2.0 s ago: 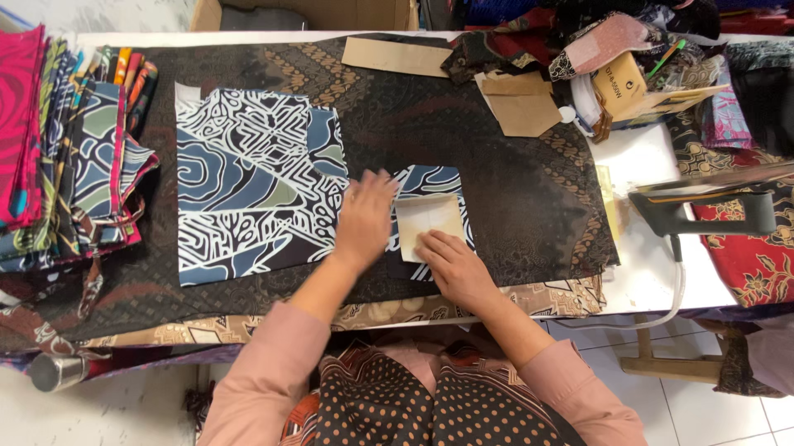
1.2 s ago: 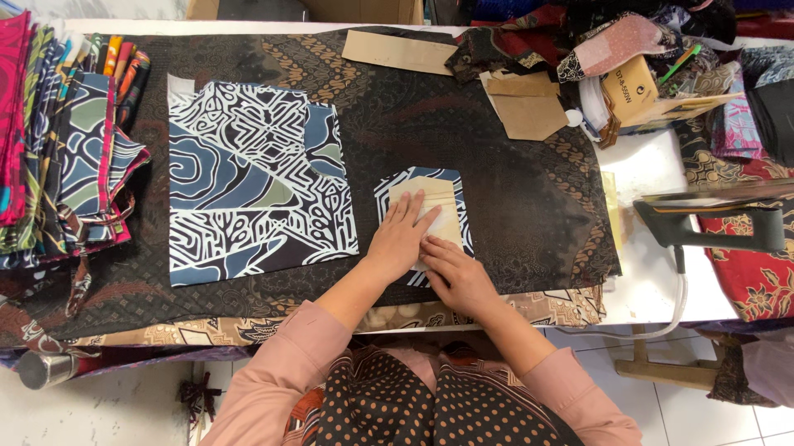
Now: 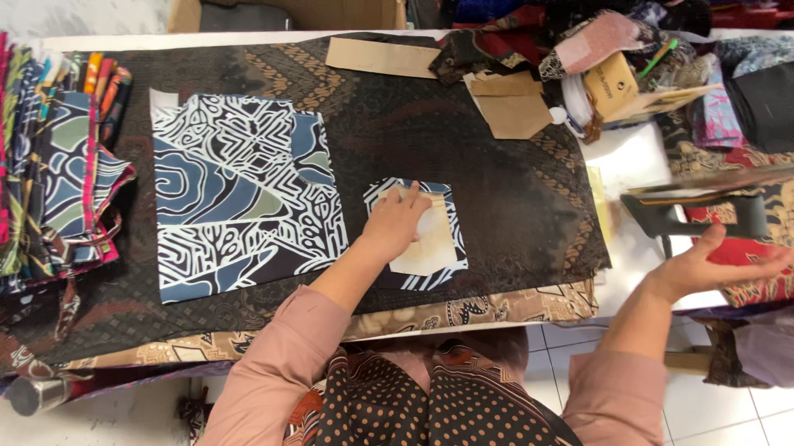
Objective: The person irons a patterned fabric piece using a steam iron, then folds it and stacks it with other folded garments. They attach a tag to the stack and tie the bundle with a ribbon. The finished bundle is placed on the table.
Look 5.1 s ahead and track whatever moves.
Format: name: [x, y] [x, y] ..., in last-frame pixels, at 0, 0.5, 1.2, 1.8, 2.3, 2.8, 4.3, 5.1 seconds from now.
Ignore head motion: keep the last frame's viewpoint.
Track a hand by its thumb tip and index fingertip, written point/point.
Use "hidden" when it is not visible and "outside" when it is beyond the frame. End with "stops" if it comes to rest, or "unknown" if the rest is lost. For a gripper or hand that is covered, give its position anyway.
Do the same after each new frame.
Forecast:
dark steam iron: [702, 206] [519, 190] [475, 194] [452, 186] [453, 185] [573, 156] stops
cream pocket-shaped template: [422, 233] [418, 234] [417, 233] [422, 238] [419, 239] [416, 234] [446, 209] [404, 209]
small blue patterned pocket piece: [417, 233] [413, 234] [414, 236] [416, 238] [416, 242] [413, 236] [449, 211] [412, 215]
left hand: [415, 239]/[426, 204] [411, 240]/[421, 206] [388, 181]/[391, 172] [403, 229]/[403, 216] [417, 265]/[384, 217] [416, 264]/[386, 218] [421, 220]/[420, 211] [422, 236]/[430, 207]
right hand: [708, 226]/[782, 250] [483, 156]/[516, 149] [434, 181]/[461, 169] [410, 180]/[435, 166] [414, 178]/[438, 169] [643, 159]/[675, 142] [447, 212]/[446, 201] [456, 216]/[456, 200]

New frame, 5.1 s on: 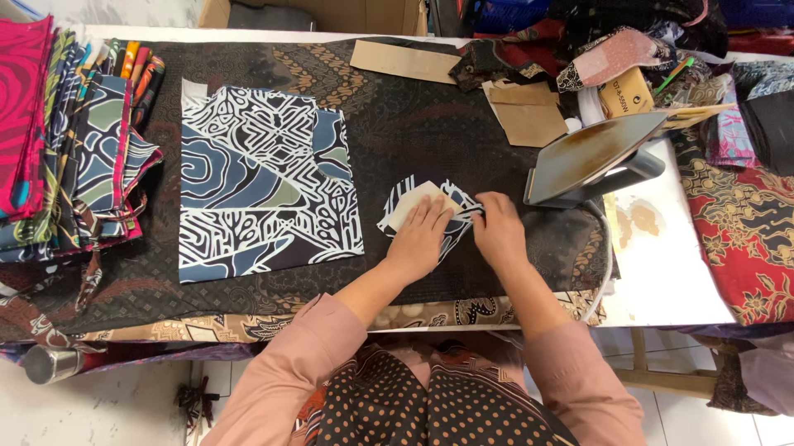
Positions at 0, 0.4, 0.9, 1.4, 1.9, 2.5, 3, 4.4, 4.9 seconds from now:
dark steam iron: [592, 164] [592, 164] [592, 164] [516, 216] [486, 205] [494, 219] [480, 196] [453, 200] [437, 228]
cream pocket-shaped template: [422, 209] [423, 210] [419, 209] [419, 214] [426, 222] [426, 222] [438, 215] [424, 232] [424, 232]
small blue patterned pocket piece: [429, 216] [429, 221] [432, 218] [436, 222] [431, 224] [434, 227] [435, 226] [425, 261] [425, 261]
left hand: [439, 237]/[448, 209] [442, 234]/[452, 206] [449, 239]/[457, 207] [448, 243]/[450, 213] [408, 185]/[398, 180] [423, 183]/[421, 182] [433, 210]/[427, 197] [405, 248]/[393, 221] [474, 377]/[453, 349]
right hand: [473, 219]/[474, 203] [473, 210]/[479, 200] [616, 197]/[662, 192] [488, 206]/[507, 194] [451, 189]/[478, 171] [456, 206]/[486, 190] [447, 172]/[479, 164] [412, 193]/[441, 174] [396, 218]/[420, 204]

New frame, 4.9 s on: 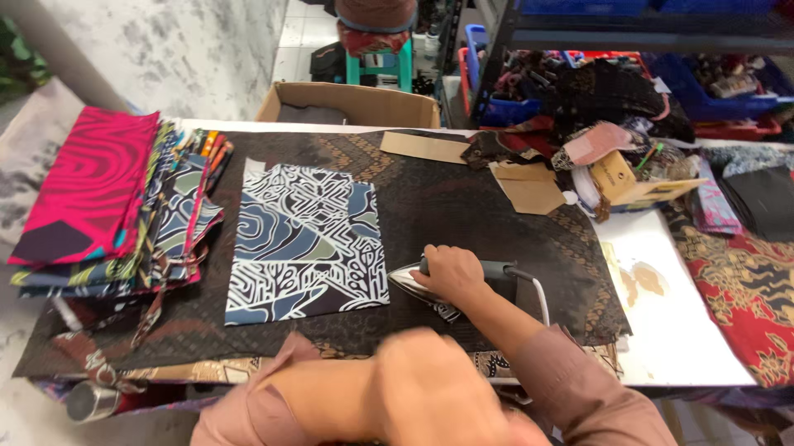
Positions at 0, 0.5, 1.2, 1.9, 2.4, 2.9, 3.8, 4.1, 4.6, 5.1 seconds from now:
dark steam iron: [450, 284] [447, 299] [516, 274] [573, 237] [573, 237] [573, 237] [500, 299] [499, 295] [460, 293] [455, 295]
cream pocket-shaped template: [442, 278] [442, 278] [442, 278] [442, 277] [423, 273] [421, 265] [426, 263] [420, 269] stops
small blue patterned pocket piece: [440, 307] [440, 307] [440, 307] [452, 283] [429, 274] [427, 266] [431, 266] [425, 267] stops
left hand: [491, 389]/[473, 363] outside/[519, 443] [421, 305]/[422, 272] [414, 312]/[407, 280] [428, 318]/[419, 299] [431, 293]/[447, 289] [431, 288]/[439, 278] [414, 304]/[400, 297] [396, 289]/[395, 271] [388, 280]/[367, 258]
right hand: [413, 274]/[434, 261] [408, 279]/[432, 270] [506, 245]/[530, 249] [462, 328]/[444, 307] [456, 296]/[454, 290] [452, 277]/[452, 270] [470, 298]/[494, 282] [467, 296]/[490, 282] [428, 301]/[447, 280] [417, 293]/[439, 279]

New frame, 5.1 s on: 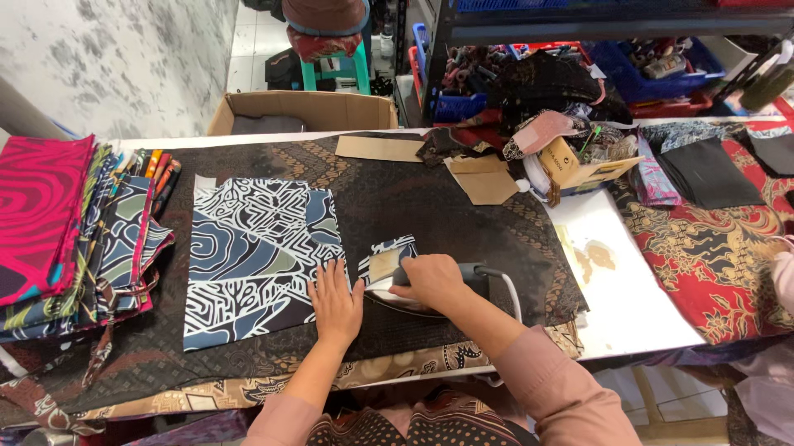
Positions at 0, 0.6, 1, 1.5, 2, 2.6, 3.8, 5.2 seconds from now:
dark steam iron: [428, 289] [609, 219] [614, 240] stops
cream pocket-shaped template: [385, 265] [385, 265] [407, 258] [400, 295] [391, 336] [418, 284] [493, 219] [493, 219]
small blue patterned pocket piece: [388, 263] [401, 266] [414, 255] [413, 302] [398, 291] [395, 283] [397, 282] [405, 276]
left hand: [361, 280]/[339, 261] [374, 277]/[363, 262] [392, 242]/[394, 228] [421, 299]/[418, 288] [415, 254]/[412, 248] [437, 332]/[429, 307] [369, 284]/[363, 272] [393, 319]/[381, 305]
right hand: [391, 290]/[411, 274] [641, 205]/[641, 210] [655, 250]/[680, 243] [419, 326]/[422, 301] [418, 337]/[419, 330] [427, 273]/[424, 264] [424, 271]/[428, 258] [553, 344]/[556, 314]

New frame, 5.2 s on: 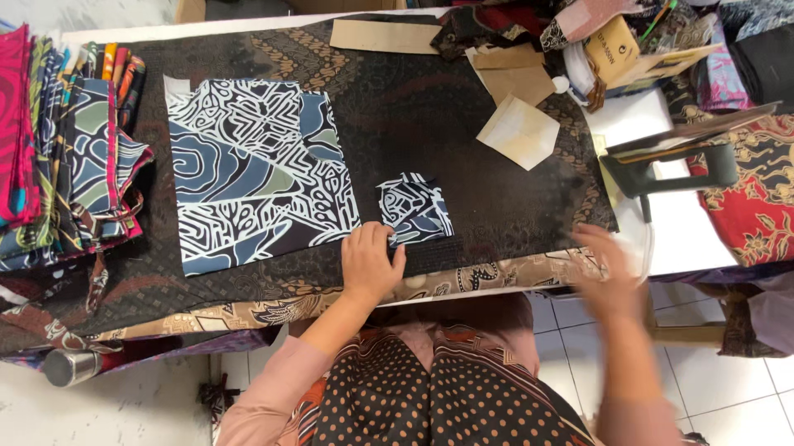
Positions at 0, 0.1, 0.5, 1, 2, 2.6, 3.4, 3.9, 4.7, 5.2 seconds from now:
dark steam iron: [680, 154] [680, 154] [680, 154] [680, 154] [680, 154] [669, 152] [454, 230] [448, 204] [463, 225] [675, 144]
small blue patterned pocket piece: [416, 209] [414, 211] [408, 219] [406, 212] [426, 210] [426, 204] [422, 198] [419, 201] [419, 194] [421, 203]
left hand: [401, 251]/[388, 236] [397, 253]/[391, 234] [386, 257]/[386, 239] [381, 223]/[376, 223] [396, 193]/[392, 190] [396, 187]/[391, 181] [397, 184]/[393, 176] [385, 171]/[389, 164] [364, 183]/[362, 181] [394, 180]/[380, 180]
right hand: [571, 275]/[579, 245] [482, 259]/[481, 231] [447, 243]/[439, 231] [436, 224]/[438, 210] [451, 172]/[451, 151] [677, 153]/[706, 146] [420, 237]/[452, 215] [411, 206]/[444, 188] [421, 233]/[453, 213] [710, 144]/[708, 143]

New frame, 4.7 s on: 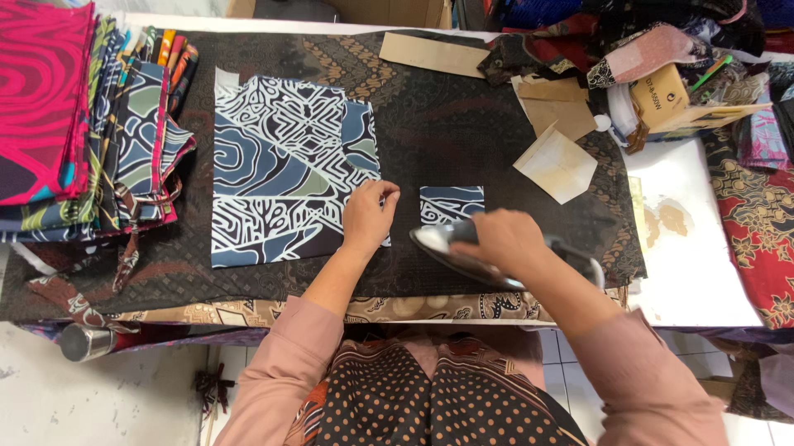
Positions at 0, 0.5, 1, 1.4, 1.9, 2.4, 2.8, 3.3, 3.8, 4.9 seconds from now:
dark steam iron: [494, 250] [719, 195] [719, 230] [719, 230] [719, 230] hidden hidden hidden hidden hidden
small blue patterned pocket piece: [452, 213] [451, 222] [466, 208] [435, 234] [429, 238] [328, 160] [324, 169] hidden hidden hidden
large blue and white patterned fabric: [298, 170] [298, 170] [298, 170] [298, 170] [298, 170] [300, 174] [314, 170] [349, 168] [354, 177] [49, 104]
left hand: [397, 195]/[395, 193] [425, 195]/[411, 193] [436, 189]/[432, 185] [411, 244]/[409, 234] [373, 236]/[360, 219] [240, 255]/[218, 259] [277, 236]/[263, 208] [320, 247]/[308, 217] [303, 257]/[318, 226] [15, 202]/outside
right hand: [449, 252]/[483, 236] [757, 199]/[753, 197] [504, 219]/[526, 183] [465, 249]/[467, 239] [430, 237]/[425, 220] [319, 162]/[328, 123] [323, 206]/[330, 207] [367, 173]/[379, 137] [373, 189]/[370, 194] [114, 127]/[80, 91]

